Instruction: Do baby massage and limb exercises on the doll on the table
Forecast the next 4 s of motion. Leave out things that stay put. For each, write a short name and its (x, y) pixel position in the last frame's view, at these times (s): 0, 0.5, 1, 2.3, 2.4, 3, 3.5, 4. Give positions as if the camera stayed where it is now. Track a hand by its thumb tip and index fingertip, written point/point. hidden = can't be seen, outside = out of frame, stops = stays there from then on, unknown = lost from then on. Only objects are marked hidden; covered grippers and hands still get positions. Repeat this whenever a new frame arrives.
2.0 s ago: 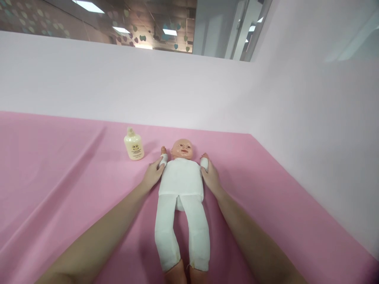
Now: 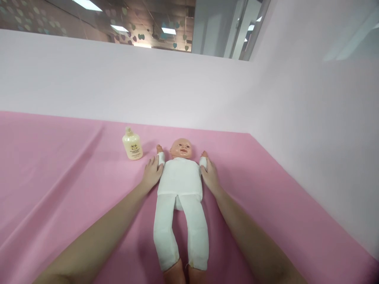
left hand: (162, 163)/(160, 154) (163, 165)/(158, 151) (173, 175)/(171, 169) (165, 162)/(160, 149) (163, 161)/(156, 149) (162, 165)/(160, 154) (171, 173)/(169, 160) (169, 168)/(167, 158)

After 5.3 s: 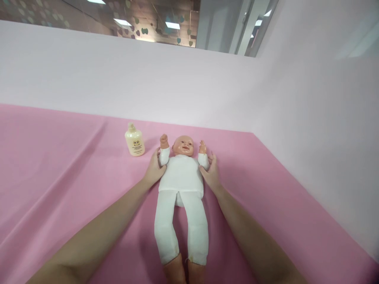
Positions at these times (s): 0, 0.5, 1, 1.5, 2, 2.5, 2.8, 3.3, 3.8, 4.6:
left hand: (166, 164)/(162, 148) (173, 170)/(171, 164) (166, 159)/(159, 146) (165, 159)/(161, 148) (165, 160)/(163, 151) (168, 161)/(159, 146) (171, 164)/(164, 149) (172, 169)/(170, 163) (173, 172)/(171, 166) (164, 157)/(159, 145)
right hand: (200, 165)/(211, 150) (193, 175)/(193, 170) (201, 163)/(207, 150) (204, 161)/(213, 151) (205, 163)/(206, 153) (203, 163)/(212, 150) (199, 165)/(206, 151) (194, 172)/(196, 173) (193, 174)/(196, 175) (204, 161)/(211, 150)

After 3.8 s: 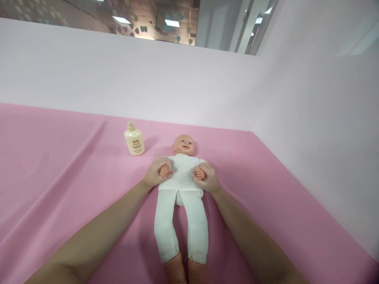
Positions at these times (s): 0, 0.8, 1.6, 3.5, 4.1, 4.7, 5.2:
left hand: (173, 171)/(171, 165) (164, 157)/(159, 145) (165, 161)/(160, 147) (166, 160)/(157, 146) (170, 163)/(169, 155) (163, 158)/(162, 151) (166, 159)/(157, 146)
right hand: (193, 173)/(196, 174) (204, 160)/(211, 149) unknown

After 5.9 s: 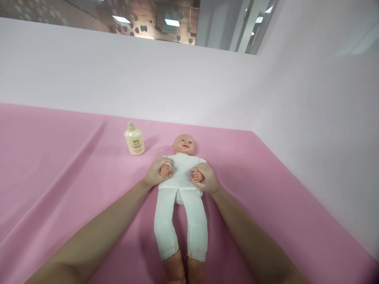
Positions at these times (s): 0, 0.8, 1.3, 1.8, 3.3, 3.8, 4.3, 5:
left hand: (175, 171)/(172, 165) (166, 157)/(159, 144) (165, 160)/(162, 151) (166, 160)/(157, 146) (163, 160)/(161, 150) (163, 160)/(160, 151) (163, 159)/(156, 144) (175, 171)/(171, 166)
right hand: (190, 176)/(191, 174) (202, 162)/(210, 149) (203, 162)/(208, 150) unknown

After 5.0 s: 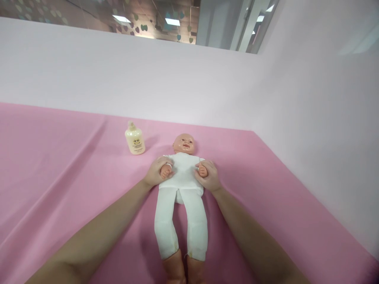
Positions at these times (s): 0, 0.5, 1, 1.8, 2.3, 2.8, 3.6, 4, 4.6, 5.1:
left hand: (175, 171)/(172, 166) (174, 173)/(172, 168) (165, 156)/(162, 144) (164, 157)/(160, 147) (175, 172)/(174, 165) (160, 152)/(158, 154) (137, 150)/(142, 150) (137, 153)/(138, 152) (138, 152)/(139, 152) (144, 152)/(143, 151)
right hand: (195, 169)/(195, 167) (194, 173)/(196, 175) (205, 159)/(212, 149) (205, 160)/(210, 151) (190, 176)/(191, 169) (204, 159)/(210, 152) (226, 163)/(232, 160) unknown

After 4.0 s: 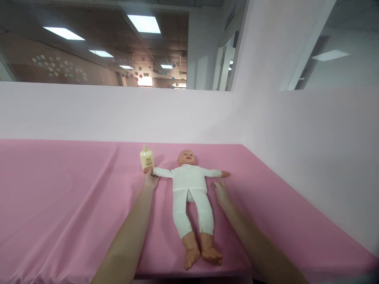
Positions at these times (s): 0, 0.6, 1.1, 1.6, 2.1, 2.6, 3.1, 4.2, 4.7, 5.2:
left hand: (151, 168)/(153, 167) (152, 167)/(154, 166) (157, 167)/(156, 166) (164, 164)/(160, 161) (173, 171)/(173, 166) (172, 170)/(167, 165) (171, 170)/(168, 165) (155, 170)/(156, 169) (168, 167)/(165, 164) (182, 179)/(184, 172)

